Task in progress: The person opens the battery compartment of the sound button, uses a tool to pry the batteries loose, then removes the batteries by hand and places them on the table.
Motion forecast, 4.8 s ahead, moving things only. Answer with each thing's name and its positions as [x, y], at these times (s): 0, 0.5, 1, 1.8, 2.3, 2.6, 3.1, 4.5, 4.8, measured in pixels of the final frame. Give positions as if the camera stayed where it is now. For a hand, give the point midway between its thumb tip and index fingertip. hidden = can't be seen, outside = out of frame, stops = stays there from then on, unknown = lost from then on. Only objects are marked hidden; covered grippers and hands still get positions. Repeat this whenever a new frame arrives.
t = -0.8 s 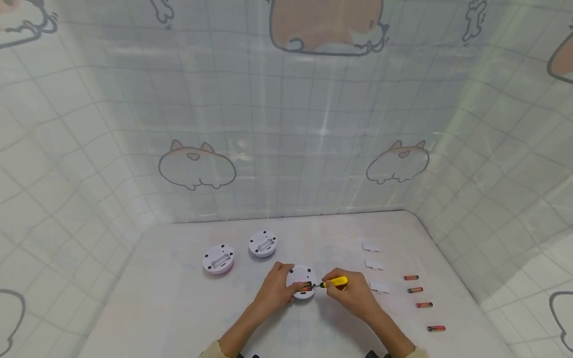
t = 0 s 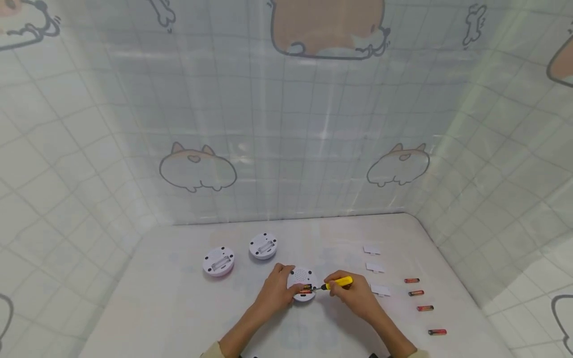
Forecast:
yellow-handled screwdriver: [334, 284] [334, 288] [335, 287] [336, 287] [336, 288] [346, 281] [346, 288] [344, 297] [343, 296]
right hand: [320, 287] [319, 291] [321, 291] [322, 285] [323, 288] [337, 285] [342, 293] [346, 309] [338, 299]

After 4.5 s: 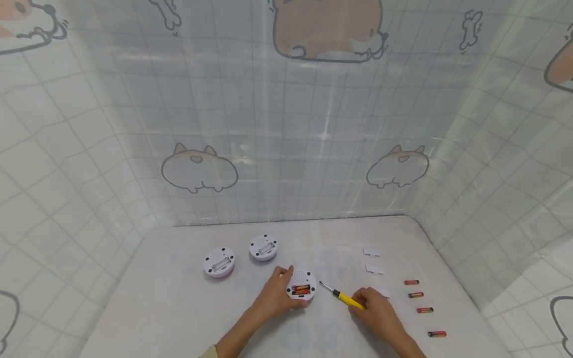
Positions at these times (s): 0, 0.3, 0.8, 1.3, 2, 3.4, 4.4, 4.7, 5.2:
red and black battery: [302, 287] [302, 287] [302, 287] [302, 287] [303, 287] [385, 264] [407, 271] stops
right hand: [345, 310] [338, 299] [308, 284] [299, 287] [301, 290] [383, 266] [408, 274] [407, 274] [379, 265]

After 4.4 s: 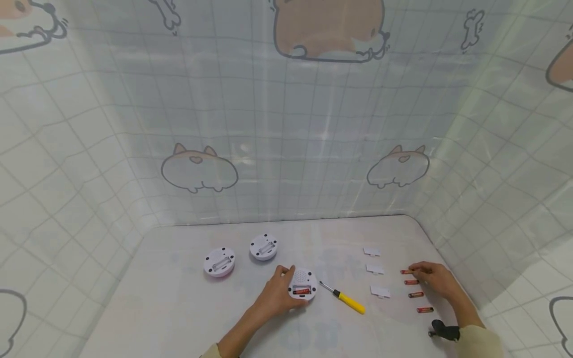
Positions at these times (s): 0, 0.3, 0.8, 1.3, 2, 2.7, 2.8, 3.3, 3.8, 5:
red and black battery: [302, 291] [302, 291] [302, 291] [302, 291] [301, 292] [302, 292] [302, 292] [320, 287] [343, 278] [392, 261]
right hand: [408, 274] [407, 274] [379, 265] [304, 285] [295, 296] [296, 297] [296, 297] [315, 290] [337, 282] [386, 266]

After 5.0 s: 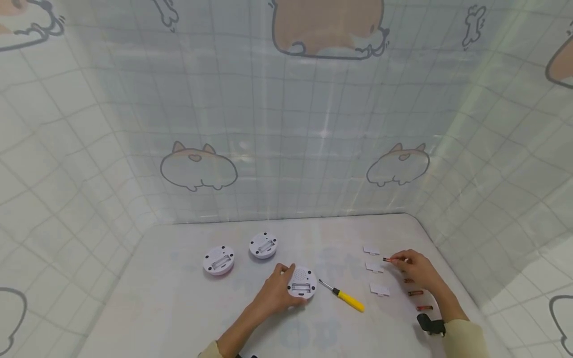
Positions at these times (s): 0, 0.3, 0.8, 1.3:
right hand: [386, 264] [393, 263] [398, 264] [399, 262]

